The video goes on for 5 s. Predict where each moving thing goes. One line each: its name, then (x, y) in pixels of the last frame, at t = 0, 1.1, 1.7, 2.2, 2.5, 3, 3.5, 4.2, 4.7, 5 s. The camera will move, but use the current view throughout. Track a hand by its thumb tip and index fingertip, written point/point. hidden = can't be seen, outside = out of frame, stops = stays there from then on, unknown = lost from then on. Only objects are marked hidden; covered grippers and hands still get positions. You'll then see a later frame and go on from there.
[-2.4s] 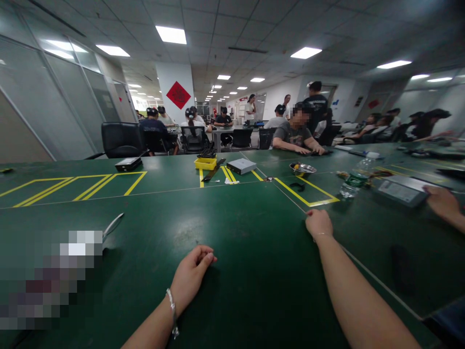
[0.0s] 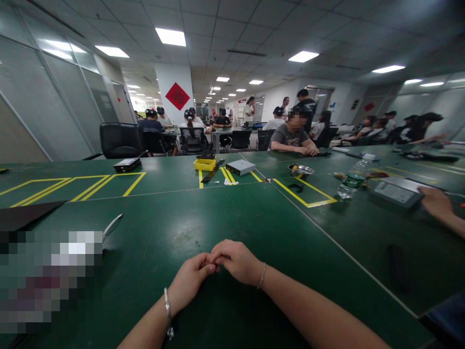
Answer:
small silver metal part: hidden hidden hidden (237, 229) (257, 227) (289, 224) (319, 220) hidden hidden hidden
left hand: (219, 255)/(221, 258) (214, 244)/(216, 246) (220, 250)/(220, 255) (218, 247)/(219, 245) (220, 252)/(221, 245) (217, 251)/(219, 239) (218, 250)/(217, 232) (220, 253)/(220, 239) stops
right hand: (219, 249)/(214, 255) (212, 261)/(206, 245) (215, 255)/(218, 252) (239, 223)/(242, 219) (309, 203)/(313, 202) (308, 203)/(314, 198) (222, 244)/(218, 229) (317, 208)/(319, 206) (298, 203)/(297, 205) (225, 236)/(223, 235)

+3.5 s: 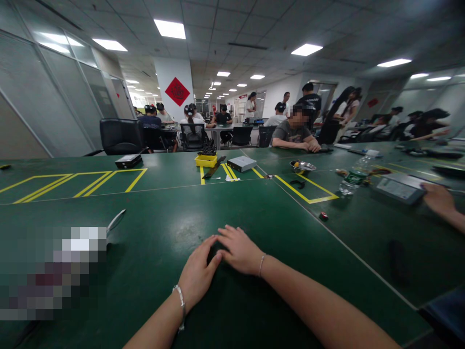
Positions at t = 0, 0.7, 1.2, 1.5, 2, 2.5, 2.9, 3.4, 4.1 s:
small silver metal part: (322, 215) hidden hidden hidden hidden hidden (218, 249) (215, 246) hidden
left hand: (221, 244)/(220, 227) (223, 247)/(223, 234) (224, 246)/(224, 234) (224, 247)/(222, 233) (220, 242)/(222, 240) (220, 242)/(222, 241) (218, 238)/(221, 237) stops
right hand: (225, 238)/(221, 223) (319, 204)/(321, 202) (300, 199)/(299, 201) (228, 230)/(226, 229) (298, 197)/(301, 189) (317, 203)/(315, 202) (260, 201)/(260, 201) (225, 225)/(225, 225) (225, 222)/(227, 224)

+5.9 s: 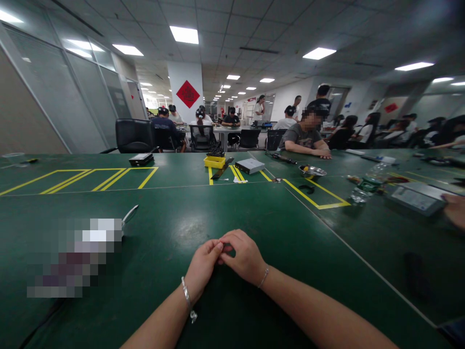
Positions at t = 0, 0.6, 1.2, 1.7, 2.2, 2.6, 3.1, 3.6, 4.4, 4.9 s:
small red-orange cap: hidden hidden hidden (339, 225) (339, 225) (339, 225) (339, 225) (339, 225) (285, 236) (232, 247)
small silver metal part: hidden hidden hidden (337, 226) hidden hidden hidden hidden (219, 248) (223, 249)
left hand: (229, 233)/(231, 238) (228, 239)/(228, 233) (228, 246)/(230, 239) (225, 241)/(223, 225) (227, 241)/(227, 229) (227, 242)/(227, 231) (226, 236)/(226, 230) (226, 238)/(226, 236) (225, 240)/(226, 233) (229, 245)/(226, 240)
right hand: (226, 242)/(222, 234) (294, 199)/(295, 195) (319, 205)/(327, 199) (237, 241)/(231, 223) (335, 212)/(346, 211) (336, 214)/(339, 214) (267, 209)/(262, 204) (257, 217)/(254, 204) (305, 205)/(300, 203) (231, 225)/(232, 233)

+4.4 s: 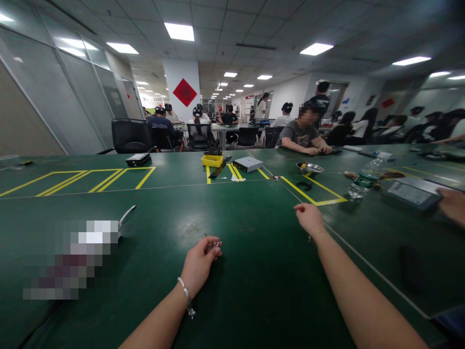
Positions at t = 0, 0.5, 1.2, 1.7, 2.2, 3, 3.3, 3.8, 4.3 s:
small red-orange cap: (279, 233) (226, 245) hidden hidden hidden (213, 247) hidden hidden hidden
small silver metal part: (217, 246) (221, 247) (218, 244) (217, 251) (215, 250) (217, 248) (218, 247) (335, 217) hidden
left hand: (222, 238)/(223, 231) (226, 243)/(224, 238) (221, 236)/(225, 228) (223, 244)/(219, 239) (221, 241)/(218, 240) (215, 241)/(214, 240) (223, 241)/(219, 235) (221, 238)/(219, 230) (222, 240)/(221, 228)
right hand: (302, 202)/(297, 200) (228, 223)/(229, 231) (224, 230)/(227, 232) (226, 228)/(228, 230) (220, 237)/(219, 236) (220, 240)/(213, 237) (224, 231)/(222, 230) (339, 206)/(338, 207) (326, 198)/(326, 194)

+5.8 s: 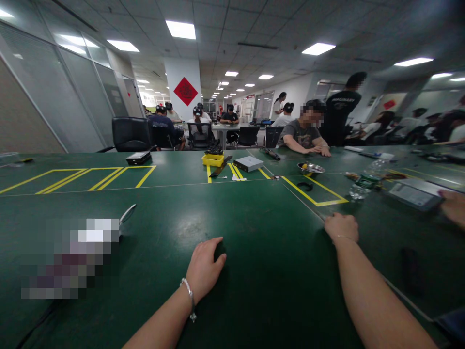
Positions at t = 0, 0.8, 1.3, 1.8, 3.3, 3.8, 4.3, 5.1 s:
small red-orange cap: hidden (336, 220) (336, 220) hidden (228, 240) (224, 243) (221, 244) (218, 243)
left hand: (227, 243)/(226, 228) (226, 237)/(225, 227) (225, 235)/(227, 238) (225, 235)/(226, 236) (224, 234)/(224, 241) (222, 231)/(223, 243) (225, 237)/(225, 233) (222, 235)/(220, 235)
right hand: (331, 206)/(332, 206) (282, 198)/(280, 193) (249, 220)/(246, 205) unknown

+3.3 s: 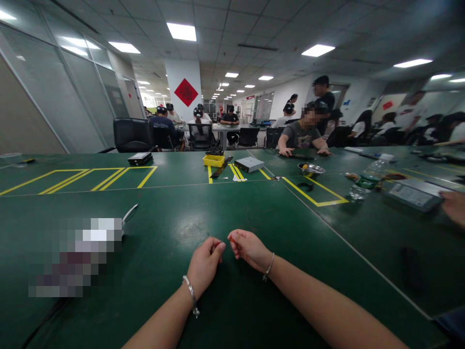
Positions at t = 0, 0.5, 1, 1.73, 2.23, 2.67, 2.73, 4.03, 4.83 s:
small red-orange cap: (230, 238) (227, 242) (224, 243) (221, 242) hidden hidden hidden hidden (327, 219)
small silver metal part: hidden hidden (221, 245) (217, 244) (267, 208) (326, 221) (334, 223) hidden hidden
left hand: (226, 233)/(226, 241) (224, 231)/(225, 242) (227, 237)/(227, 233) (224, 234)/(222, 235) (226, 238)/(223, 230) (225, 241)/(225, 233) (225, 241)/(226, 233) (228, 243)/(231, 234) (229, 239)/(230, 233)
right hand: (234, 223)/(233, 229) (231, 234)/(233, 228) (228, 232)/(228, 230) (227, 236)/(220, 231) (274, 199)/(274, 198) unknown

